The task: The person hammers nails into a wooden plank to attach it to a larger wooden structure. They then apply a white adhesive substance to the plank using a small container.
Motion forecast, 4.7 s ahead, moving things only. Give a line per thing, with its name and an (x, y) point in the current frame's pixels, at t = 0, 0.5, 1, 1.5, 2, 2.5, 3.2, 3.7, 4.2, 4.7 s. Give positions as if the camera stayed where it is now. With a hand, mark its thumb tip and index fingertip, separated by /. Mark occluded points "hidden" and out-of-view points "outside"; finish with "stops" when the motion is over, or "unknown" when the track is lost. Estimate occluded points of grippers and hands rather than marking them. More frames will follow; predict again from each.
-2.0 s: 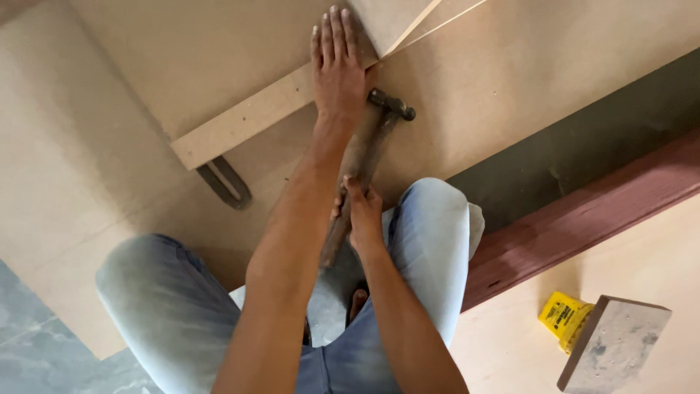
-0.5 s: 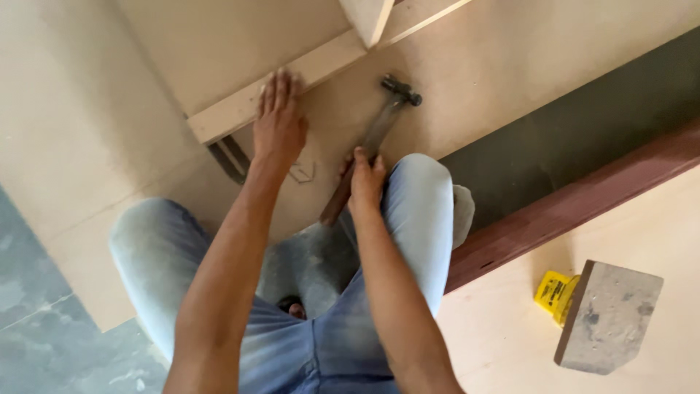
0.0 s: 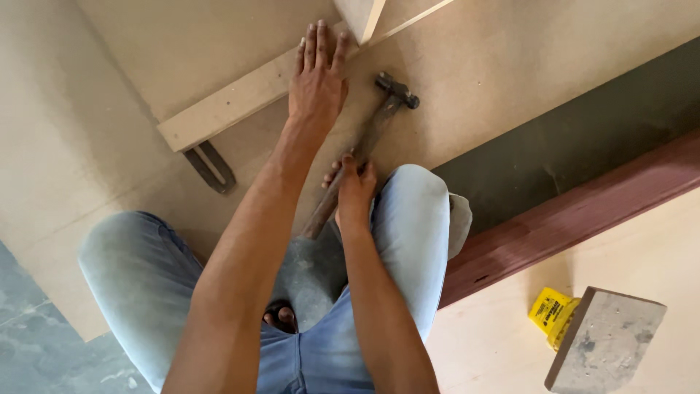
ball-peen hammer: (364, 148) (343, 175) (341, 168) (318, 210) (264, 201) (264, 201) (264, 201) (309, 172) (252, 164) (270, 162)
slotted dark metal plate: (210, 167) (210, 167) (210, 167) (210, 167) (219, 188) (242, 132) (313, 100) (314, 110) stops
large wooden shelf structure: (252, 44) (252, 44) (252, 44) (252, 44) (147, 46) (71, 40) (94, 44) outside (105, 29) (118, 55)
left hand: (343, 80)/(341, 33) (259, 136)/(253, 96) (225, 155)/(204, 118) (260, 168)/(256, 126) outside outside outside outside (47, 17)/outside (93, 19)/outside
right hand: (345, 156)/(347, 154) (332, 171)/(359, 160) (336, 156)/(368, 147) (328, 171)/(356, 155) (176, 223)/(180, 199) (213, 160)/(213, 133) (295, 123)/(310, 103) (311, 154)/(320, 142) (275, 148)/(290, 115) (298, 141)/(292, 109)

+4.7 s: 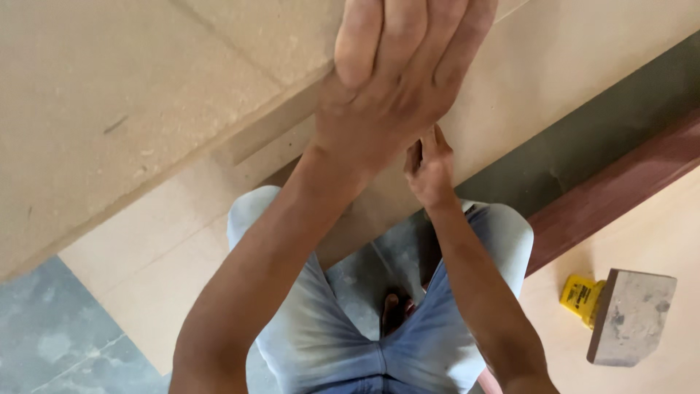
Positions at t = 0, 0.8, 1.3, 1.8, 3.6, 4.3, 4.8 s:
ball-peen hammer: (417, 151) (416, 149) (416, 147) (430, 158) (440, 174) stops
large wooden shelf structure: (230, 88) (239, 76) (239, 71) (315, 128) stops
left hand: (425, 38)/outside (428, 46)/outside (422, 33)/(446, 20) (394, 86)/(394, 94) unknown
right hand: (416, 139)/(419, 112) (406, 137)/(405, 128) (409, 134)/(416, 120) (422, 155)/(441, 138) (446, 171)/(457, 164) (446, 180)/(463, 170) (482, 139)/(514, 136)

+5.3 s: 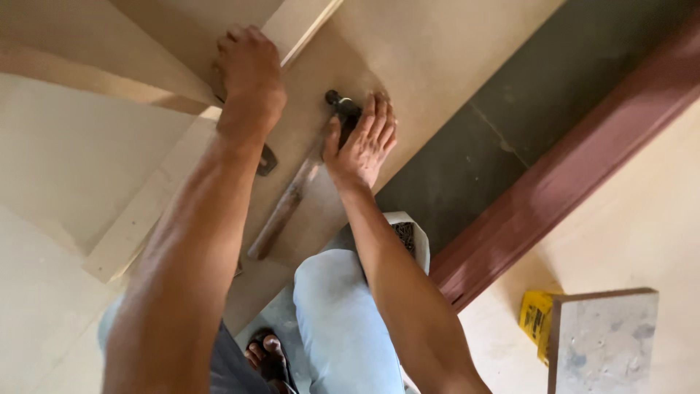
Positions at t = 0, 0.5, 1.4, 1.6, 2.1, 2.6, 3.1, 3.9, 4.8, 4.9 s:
ball-peen hammer: (306, 175) (306, 175) (254, 154) (216, 213) (135, 268) (77, 301) (154, 312) (180, 318) (188, 306) (197, 302)
narrow wooden plank: (287, 33) (186, 191) (75, 314) (75, 314) (75, 314) (69, 367) (79, 373) (62, 390) stops
left hand: (265, 79)/(245, 43) (194, 230)/(143, 191) (154, 292)/(136, 280) (179, 254)/(174, 246) (76, 264)/(68, 263) (102, 323)/(87, 323) (123, 304)/(113, 302) (114, 305)/(107, 304) (212, 336)/(218, 329) (224, 319)/(231, 314)
right hand: (335, 118)/(374, 89) (348, 99)/(391, 79) (249, 160)/(257, 154) (223, 235)/(227, 225) (148, 293)/(162, 273) (113, 320)/(120, 309) (160, 331)/(175, 323) (180, 343)/(190, 331) (188, 332)/(204, 326) (197, 328)/(212, 322)

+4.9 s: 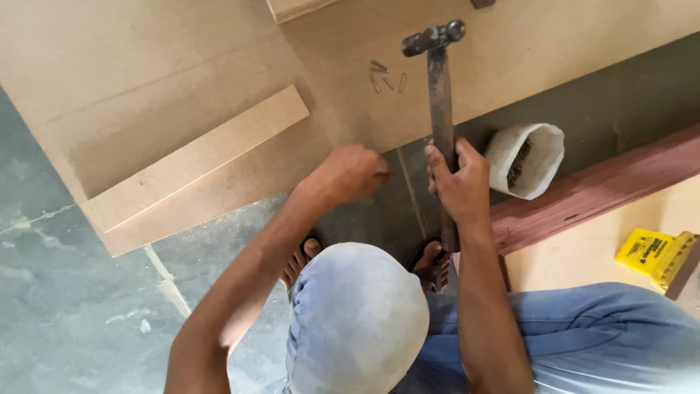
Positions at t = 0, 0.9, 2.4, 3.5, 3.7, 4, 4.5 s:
ball-peen hammer: (443, 123) (414, 136) (372, 142) (367, 142) (360, 139) stops
small steel nail: hidden (308, 78) (272, 95) (280, 101) stops
left hand: (381, 175)/(382, 175) (310, 84)/(312, 74) (282, 99)/(291, 98) (293, 105)/(287, 97) stops
right hand: (428, 148)/(431, 153) (403, 153)/(408, 161) (366, 164)/(373, 170) (363, 166)/(373, 157) (364, 171)/(373, 152) (359, 170)/(372, 155) (365, 168)/(380, 155)

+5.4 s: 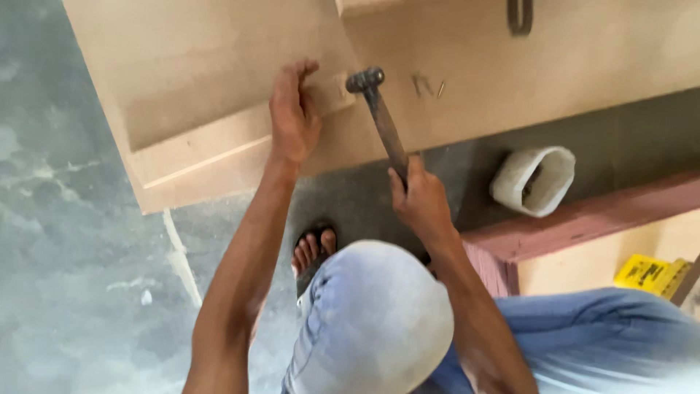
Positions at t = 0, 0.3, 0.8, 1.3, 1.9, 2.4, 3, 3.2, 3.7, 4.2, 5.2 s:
ball-peen hammer: (394, 148) (434, 127) (415, 135) (432, 168) (387, 153) (404, 139) stops
small steel nail: hidden hidden hidden (317, 76) (316, 70) (322, 75) (330, 81) (334, 84) (344, 92) (345, 81) (334, 80)
left hand: (300, 92)/(313, 59) (329, 105)/(322, 72) (335, 85)/(334, 76) (317, 76)/(316, 72) (318, 76)/(315, 71) (338, 87)/(336, 81) (322, 81)/(325, 77) (328, 84)/(331, 81) (340, 94)/(342, 86) (341, 85)/(344, 77) (330, 87)/(332, 79)
right hand: (395, 164)/(409, 156) (422, 157)/(433, 153) (404, 161)/(410, 160) (409, 179)/(421, 171) (384, 179)/(395, 171) (394, 165)/(404, 165) (396, 164)/(404, 163) (394, 166)/(404, 160) (393, 164)/(404, 167) (391, 166)/(398, 160) (392, 164)/(400, 163)

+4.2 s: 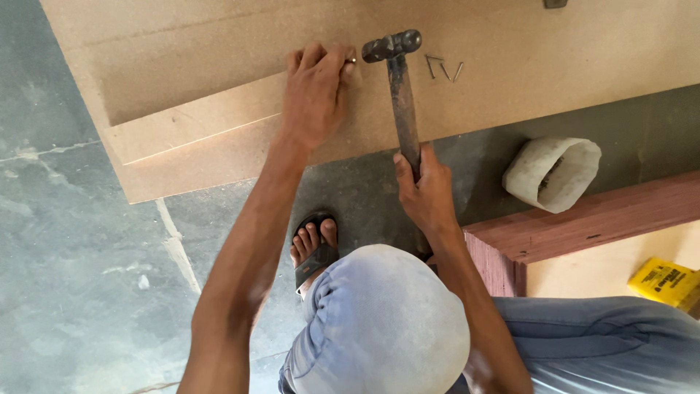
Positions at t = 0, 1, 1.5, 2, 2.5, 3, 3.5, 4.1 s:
ball-peen hammer: (407, 129) (409, 130) (411, 128) (413, 127) (418, 125) (414, 123) (423, 122) (462, 115)
narrow wooden plank: (234, 109) (234, 109) (234, 109) (234, 109) (234, 109) (234, 109) (240, 112) (273, 88)
left hand: (346, 65)/(350, 56) (334, 67)/(337, 59) (343, 67)/(344, 60) (342, 72)/(339, 61) (342, 74)/(339, 63) (340, 83)/(340, 68) (327, 108)/(329, 87) (354, 81)/(360, 61)
right hand: (398, 157)/(406, 149) (399, 154)/(408, 152) (401, 153)/(408, 155) (403, 152)/(410, 156) (411, 155)/(423, 153) (410, 159)/(428, 145) (415, 159)/(431, 151) (444, 144)/(454, 138)

